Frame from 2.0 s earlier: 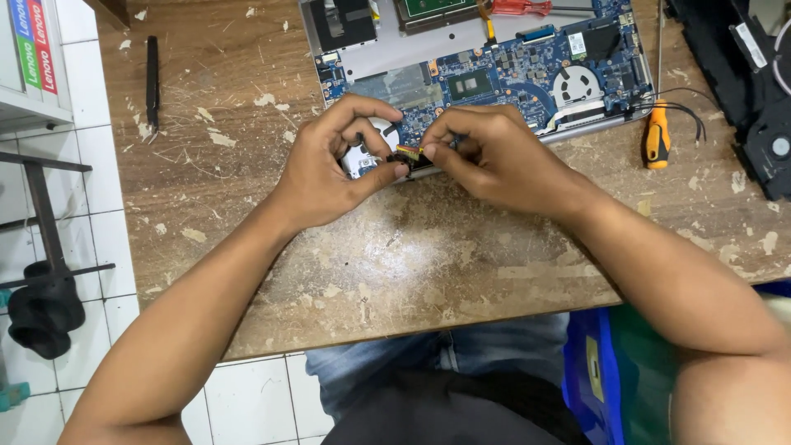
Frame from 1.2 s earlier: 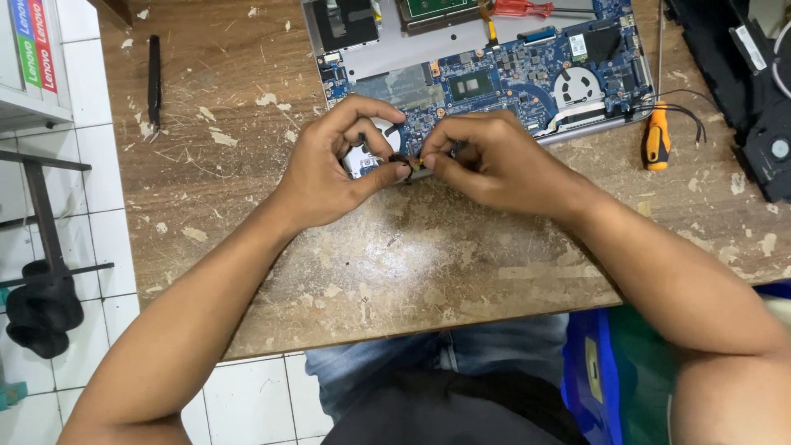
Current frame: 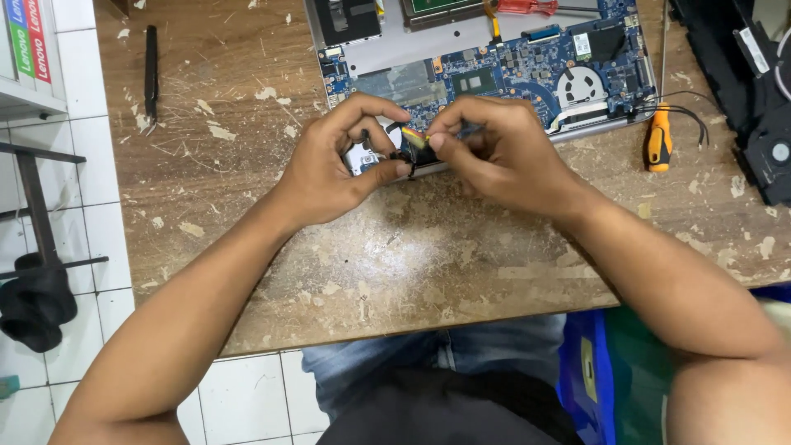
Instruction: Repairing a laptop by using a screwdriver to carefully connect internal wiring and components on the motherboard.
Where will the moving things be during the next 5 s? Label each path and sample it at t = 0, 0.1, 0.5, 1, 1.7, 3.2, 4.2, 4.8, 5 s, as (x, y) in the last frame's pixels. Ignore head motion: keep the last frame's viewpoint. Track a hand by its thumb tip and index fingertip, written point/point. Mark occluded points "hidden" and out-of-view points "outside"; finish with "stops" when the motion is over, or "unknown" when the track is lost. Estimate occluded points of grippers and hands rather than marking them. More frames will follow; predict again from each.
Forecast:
yellow toothbrush: (417, 137) (421, 149) (407, 152) (406, 156) (411, 152) (415, 153) (412, 160) (416, 148) (409, 163)
right hand: (430, 146)/(427, 147) (435, 153)/(430, 159) (419, 159)/(410, 155) (418, 160)/(411, 157) (424, 158)/(420, 158) (427, 156)/(421, 155) (425, 166)/(421, 168) (429, 153)/(425, 153) (421, 167)/(416, 169)

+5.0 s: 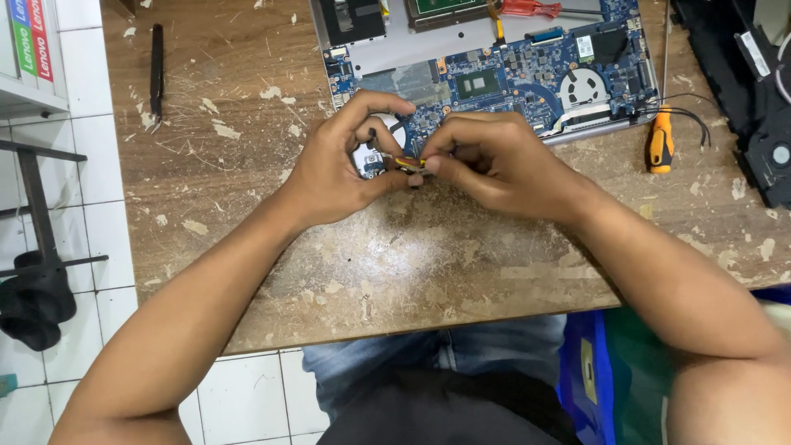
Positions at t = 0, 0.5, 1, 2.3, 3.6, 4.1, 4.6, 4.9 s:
yellow toothbrush: (414, 163) (421, 153) (402, 155) (486, 210) (411, 171) (403, 172) (472, 167) (455, 171)
left hand: (418, 184)/(410, 111) (418, 184)/(408, 113) (415, 176)/(408, 113) (416, 177)/(411, 120) (413, 185)/(414, 124) stops

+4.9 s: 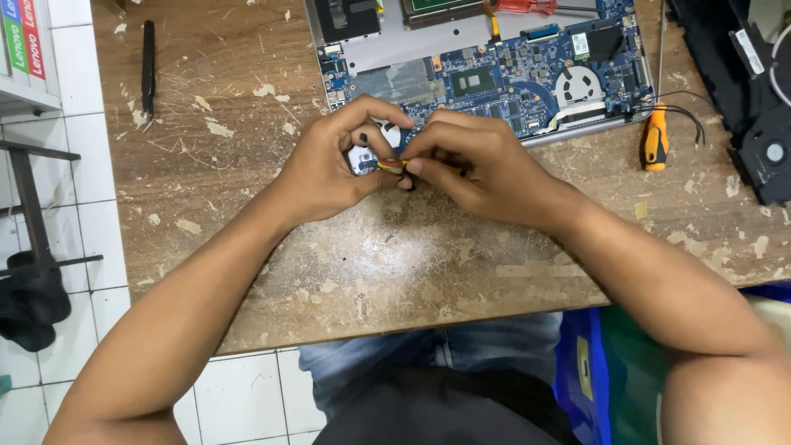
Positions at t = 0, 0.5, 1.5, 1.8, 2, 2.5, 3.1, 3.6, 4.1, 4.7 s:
yellow toothbrush: (450, 168) (455, 130) (453, 158) (451, 161) (451, 160) (447, 160) (450, 160) (441, 169) (441, 194) (449, 198)
small dark metal hinge bracket: (398, 174) (397, 160) (400, 157) (399, 158) (399, 158) (397, 161) (397, 165) (387, 163) (388, 166) (397, 165)
left hand: (403, 182)/(408, 125) (403, 178)/(402, 101) (407, 177)/(399, 105) (408, 179)/(402, 109) (407, 178)/(401, 109) (404, 179)/(404, 113) (403, 179)/(406, 110) (399, 171)/(404, 111) (384, 185)/(400, 84) (396, 190)/(401, 79)
right hand: (409, 168)/(402, 165) (429, 134)/(432, 125) (433, 164)/(404, 151) (425, 168)/(405, 155) (425, 167)/(405, 156) (416, 169)/(404, 162) (428, 162)/(403, 164) (411, 172)/(404, 159) (423, 160)/(411, 167) (420, 169)/(421, 176)

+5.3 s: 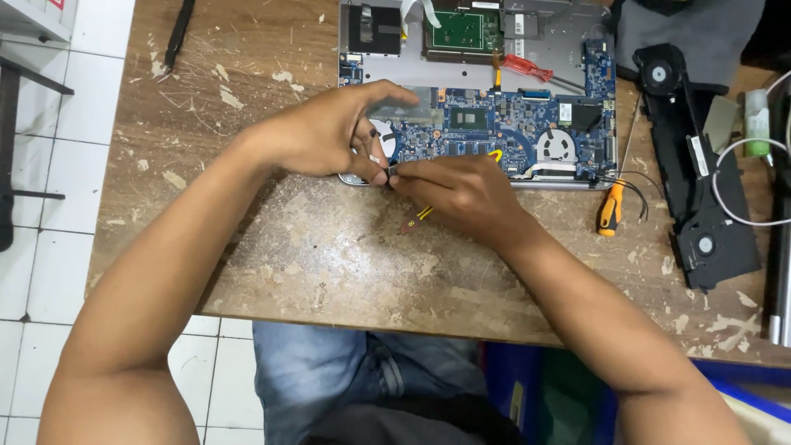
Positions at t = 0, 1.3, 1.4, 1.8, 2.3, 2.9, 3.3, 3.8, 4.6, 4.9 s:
yellow toothbrush: (426, 211) (436, 221) (435, 227) (445, 203) (414, 164) (507, 139) stops
left hand: (379, 187)/(417, 104) (378, 183)/(417, 111) (376, 179)/(414, 103) (378, 184)/(418, 96) (381, 183)/(418, 98) (385, 185)/(415, 93) (388, 182)/(419, 102) (383, 179)/(400, 164) stops
right hand: (400, 184)/(400, 185) (411, 190)/(399, 195) (408, 194)/(396, 200) (404, 193)/(400, 169) (433, 156)/(432, 160) (420, 164)/(419, 166) (418, 157)/(416, 154) (422, 166)/(421, 169) (418, 165)/(419, 169) (415, 155)/(412, 158)

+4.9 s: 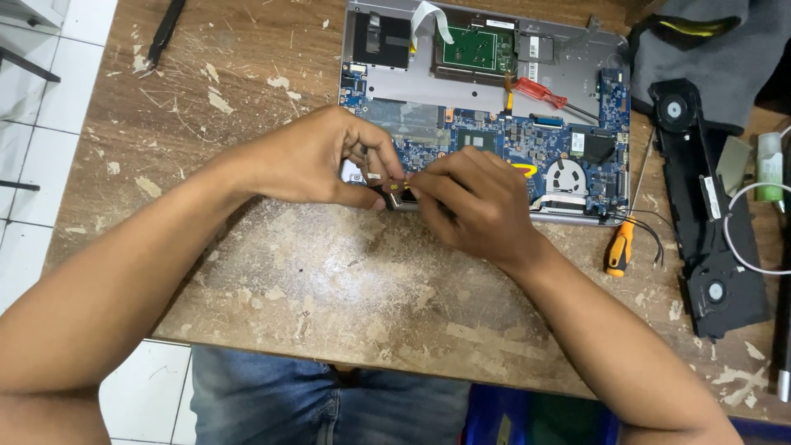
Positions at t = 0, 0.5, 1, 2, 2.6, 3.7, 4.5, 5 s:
yellow toothbrush: (522, 169) (525, 174) (524, 174) (411, 173) (408, 184) (399, 176) (403, 194) (400, 189)
small dark metal hinge bracket: (386, 193) (389, 186) stops
left hand: (382, 215)/(400, 188) (393, 214)/(415, 161) (387, 206)/(407, 171) (385, 205)/(413, 162) (388, 203)/(406, 172) (388, 201)/(404, 174) (387, 205)/(414, 171) (390, 202)/(418, 158)
right hand: (417, 179)/(413, 183) (418, 172)/(414, 175) (420, 189)/(416, 193) (420, 172)/(423, 175) (422, 180)/(424, 185) (409, 175)/(413, 178) (415, 190)/(418, 199) (410, 186)/(413, 191)

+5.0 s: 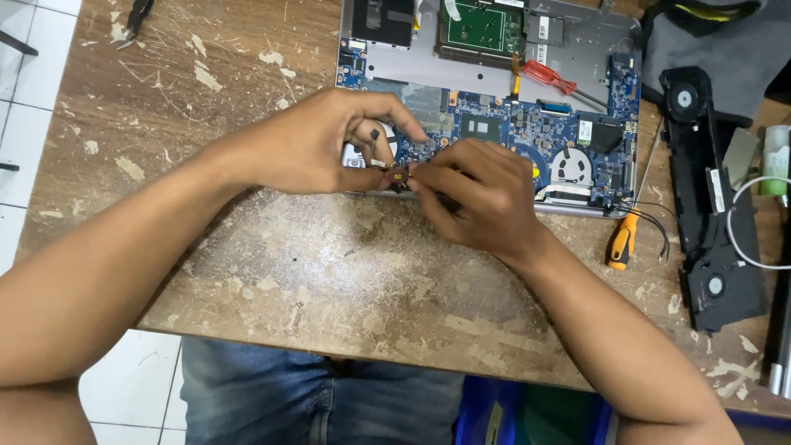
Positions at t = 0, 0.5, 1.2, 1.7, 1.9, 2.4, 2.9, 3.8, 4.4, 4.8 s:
yellow toothbrush: (402, 177) (460, 183) (406, 172) (399, 171) (409, 164) (406, 177) (398, 171) (410, 191) (398, 176) (406, 179)
left hand: (391, 191)/(422, 144) (383, 188)/(414, 154) (388, 182)/(414, 148) (383, 193)/(422, 158) (388, 187)/(422, 153) (389, 188)/(424, 151) (384, 193)/(426, 158) (390, 185)/(420, 150) (383, 193)/(424, 161) (391, 194)/(422, 158)
right hand: (412, 173)/(415, 179) (415, 186)/(417, 192) (419, 168)/(421, 174) (410, 168)/(413, 173) (419, 163)/(423, 168) (421, 172)/(421, 181) (410, 168)/(413, 175) (427, 186)/(426, 190) (410, 171)/(411, 175) (423, 173)/(421, 181)

